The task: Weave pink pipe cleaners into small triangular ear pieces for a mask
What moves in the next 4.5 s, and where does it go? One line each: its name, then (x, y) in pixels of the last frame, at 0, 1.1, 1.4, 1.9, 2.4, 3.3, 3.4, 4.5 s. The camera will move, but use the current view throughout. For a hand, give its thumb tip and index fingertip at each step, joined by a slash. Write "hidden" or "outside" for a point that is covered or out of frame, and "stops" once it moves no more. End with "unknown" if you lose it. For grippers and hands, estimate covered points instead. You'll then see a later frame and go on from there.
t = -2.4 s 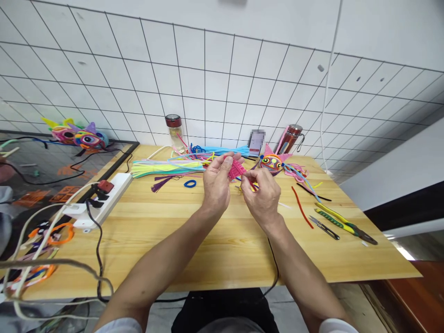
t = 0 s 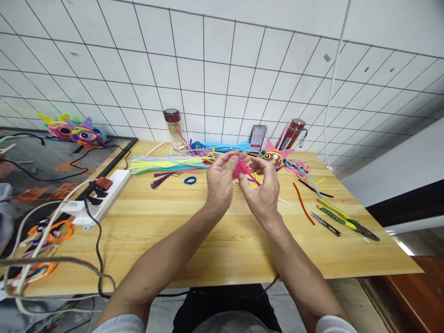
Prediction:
left hand: (240, 152)/(237, 154) (240, 153)/(235, 154) (241, 154)/(236, 154) (240, 154)/(236, 153) (240, 154)/(236, 154) (242, 157)/(239, 155) (242, 157)/(240, 156) (246, 161)/(246, 161)
right hand: (243, 173)/(249, 160) (253, 174)/(250, 176) (254, 174)/(251, 176) (254, 174)/(251, 176) (257, 174)/(253, 177) (257, 174)/(256, 178) stops

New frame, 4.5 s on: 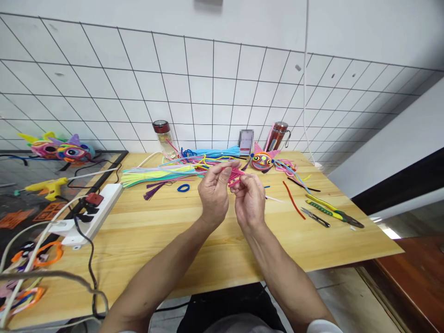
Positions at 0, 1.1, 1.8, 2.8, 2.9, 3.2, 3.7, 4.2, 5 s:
left hand: (231, 165)/(232, 165) (224, 157)/(222, 159) (233, 160)/(231, 162) (236, 163)/(232, 164) (236, 163)/(232, 164) (236, 161)/(232, 163) (237, 164)/(234, 165) (229, 167)/(231, 167) (229, 164)/(231, 165)
right hand: (241, 176)/(245, 179) (237, 179)/(236, 173) (244, 182)/(237, 183) (243, 183)/(239, 181) stops

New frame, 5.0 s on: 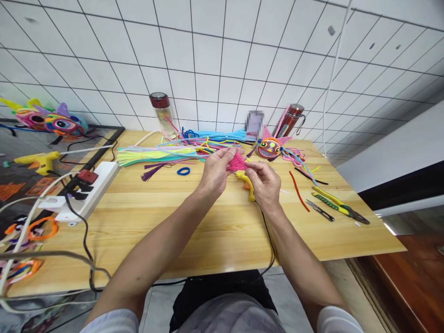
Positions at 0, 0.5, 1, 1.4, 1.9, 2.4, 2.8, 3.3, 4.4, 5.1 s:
left hand: (236, 147)/(238, 149) (246, 148)/(242, 149) (253, 152)/(243, 146) (241, 148)/(234, 149) (238, 155)/(234, 154) (238, 156)/(235, 155) (240, 153)/(235, 154) stops

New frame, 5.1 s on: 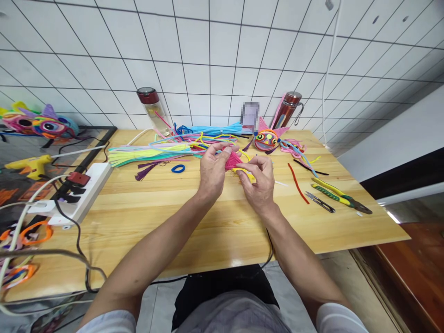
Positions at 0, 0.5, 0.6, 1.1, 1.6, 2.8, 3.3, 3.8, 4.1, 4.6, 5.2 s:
pink woven pipe-cleaner triangle: (233, 161) (236, 164) (236, 164) (234, 162) (235, 162) (242, 164) (243, 165) (243, 161) (242, 161) (219, 184) (212, 188)
left hand: (234, 145)/(227, 146) (238, 148)/(230, 148) (239, 149)/(231, 149) (233, 145)/(226, 146) (235, 148)/(227, 149) (239, 150)/(238, 151) (240, 151)/(236, 153) (236, 147)/(232, 150) (236, 153)/(231, 152) (211, 179)/(206, 168) (218, 184)/(219, 184)
right hand: (239, 169)/(235, 165) (234, 170)/(233, 169) (233, 171)/(232, 169) (243, 165)/(249, 161) (238, 167)/(242, 168) (252, 171)/(251, 168) (251, 170)/(250, 168) (248, 168)/(251, 170) (250, 167)/(251, 168) (226, 177)/(230, 179) (222, 184)/(220, 182)

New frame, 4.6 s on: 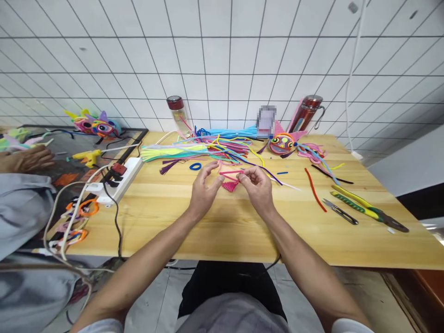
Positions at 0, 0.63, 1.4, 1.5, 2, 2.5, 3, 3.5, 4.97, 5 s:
pink woven pipe-cleaner triangle: (230, 181) (224, 184) (227, 188) (227, 188) (224, 188) (223, 188) (224, 187) (225, 189) (228, 184) (229, 184)
left hand: (224, 175)/(219, 166) (230, 181)/(231, 181) (227, 183)/(228, 187) (228, 184)/(228, 187) (225, 182)/(223, 189) (220, 182)/(221, 190) (223, 181)/(224, 184) (221, 181)/(223, 187) (227, 181)/(227, 177) (227, 181)/(228, 176)
right hand: (238, 175)/(241, 177) (234, 181)/(231, 179) (236, 184)/(230, 185) (235, 183)/(230, 185) (231, 183)/(227, 186) (228, 185)/(221, 187) (231, 182)/(225, 183) (230, 183)/(223, 184) (234, 179)/(237, 181) (234, 179)/(237, 181)

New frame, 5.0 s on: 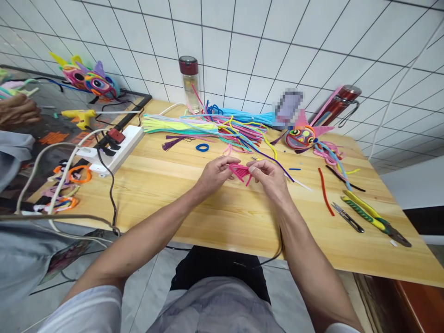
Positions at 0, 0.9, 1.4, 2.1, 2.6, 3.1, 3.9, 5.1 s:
left hand: (240, 169)/(239, 163) (238, 164)/(238, 158) (236, 160)/(234, 158) (244, 172)/(242, 166) (240, 168)/(238, 166) (240, 164)/(238, 164) (238, 159)/(237, 167) (233, 156)/(231, 163)

